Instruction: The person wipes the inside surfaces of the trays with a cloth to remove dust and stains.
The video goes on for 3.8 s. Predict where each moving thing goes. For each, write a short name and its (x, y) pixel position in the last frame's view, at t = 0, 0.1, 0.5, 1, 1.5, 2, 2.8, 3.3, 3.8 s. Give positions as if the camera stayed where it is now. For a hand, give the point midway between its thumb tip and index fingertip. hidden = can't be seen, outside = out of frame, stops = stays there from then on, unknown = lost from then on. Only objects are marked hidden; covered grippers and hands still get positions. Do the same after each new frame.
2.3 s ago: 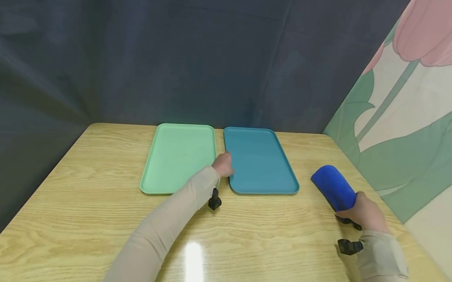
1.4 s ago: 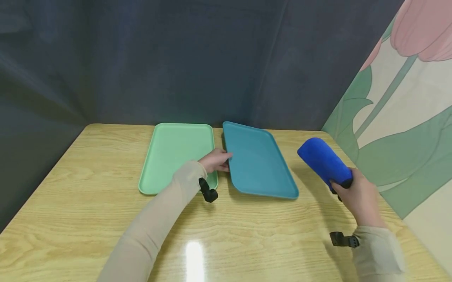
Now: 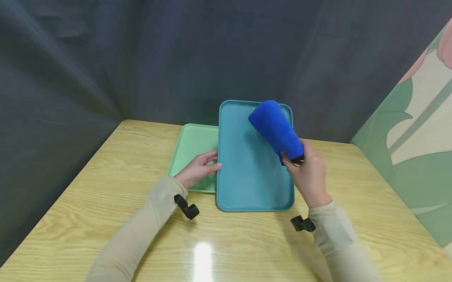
blue cleaning cloth: (275, 129) (271, 130) (260, 126) (244, 123) (250, 122) (276, 122) (245, 119) (249, 121) (276, 123)
right hand: (294, 148) (291, 147) (276, 145) (254, 144) (263, 142) (287, 142) (252, 141) (259, 142) (285, 143)

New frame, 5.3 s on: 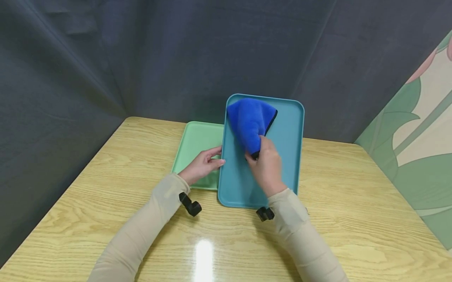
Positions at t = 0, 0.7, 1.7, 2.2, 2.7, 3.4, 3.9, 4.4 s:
blue cleaning cloth: (251, 123) (277, 124) (256, 126) (248, 129) (249, 131) (279, 132) (279, 133) (255, 133)
right hand: (257, 144) (286, 145) (263, 147) (248, 151) (252, 151) (285, 151) (280, 153) (259, 153)

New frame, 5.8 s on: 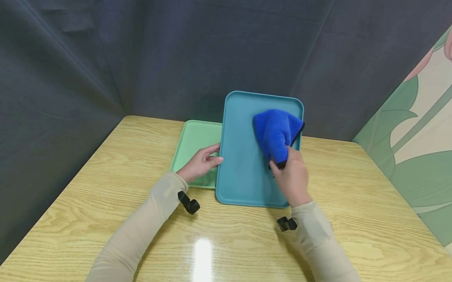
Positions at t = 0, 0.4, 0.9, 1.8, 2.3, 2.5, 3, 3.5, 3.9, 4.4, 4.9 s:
blue cleaning cloth: (278, 134) (279, 136) (264, 137) (249, 139) (271, 139) (278, 139) (276, 140) (254, 141) (244, 144) (256, 143) (277, 144)
right hand: (284, 154) (283, 156) (267, 157) (258, 160) (277, 159) (284, 160) (278, 161) (257, 162) (246, 164) (263, 163) (284, 164)

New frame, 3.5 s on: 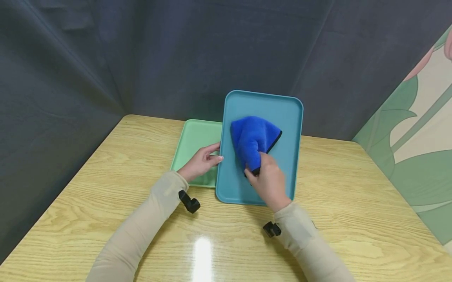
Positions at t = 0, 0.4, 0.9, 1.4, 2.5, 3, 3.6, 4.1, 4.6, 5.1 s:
blue cleaning cloth: (254, 140) (244, 143) (255, 143) (277, 143) (253, 144) (243, 148) (249, 147) (271, 147) (278, 149) (269, 149)
right hand: (256, 161) (245, 164) (263, 163) (284, 164) (257, 165) (242, 171) (255, 168) (277, 170) (284, 171) (273, 170)

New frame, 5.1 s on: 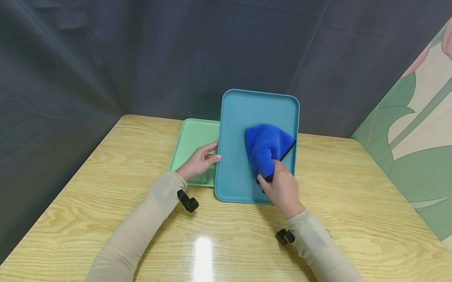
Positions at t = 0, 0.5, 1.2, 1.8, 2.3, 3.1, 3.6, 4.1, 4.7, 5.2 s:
blue cleaning cloth: (267, 147) (248, 146) (242, 149) (266, 147) (276, 149) (254, 149) (241, 152) (247, 151) (272, 152) (274, 153)
right hand: (271, 168) (252, 168) (244, 171) (274, 170) (284, 171) (258, 175) (241, 175) (255, 175) (280, 176) (279, 178)

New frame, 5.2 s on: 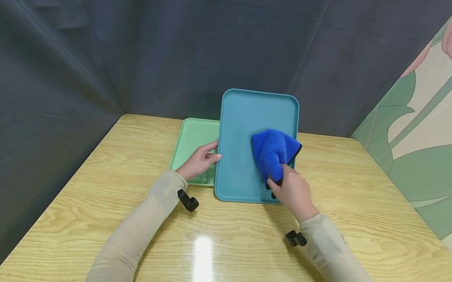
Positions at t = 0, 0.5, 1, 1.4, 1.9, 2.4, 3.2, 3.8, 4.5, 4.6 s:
blue cleaning cloth: (274, 153) (258, 155) (241, 158) (243, 158) (260, 157) (276, 157) (260, 157) (240, 160) (254, 160) (259, 160)
right hand: (279, 178) (262, 181) (242, 183) (248, 182) (268, 181) (285, 181) (265, 183) (241, 186) (262, 185) (267, 185)

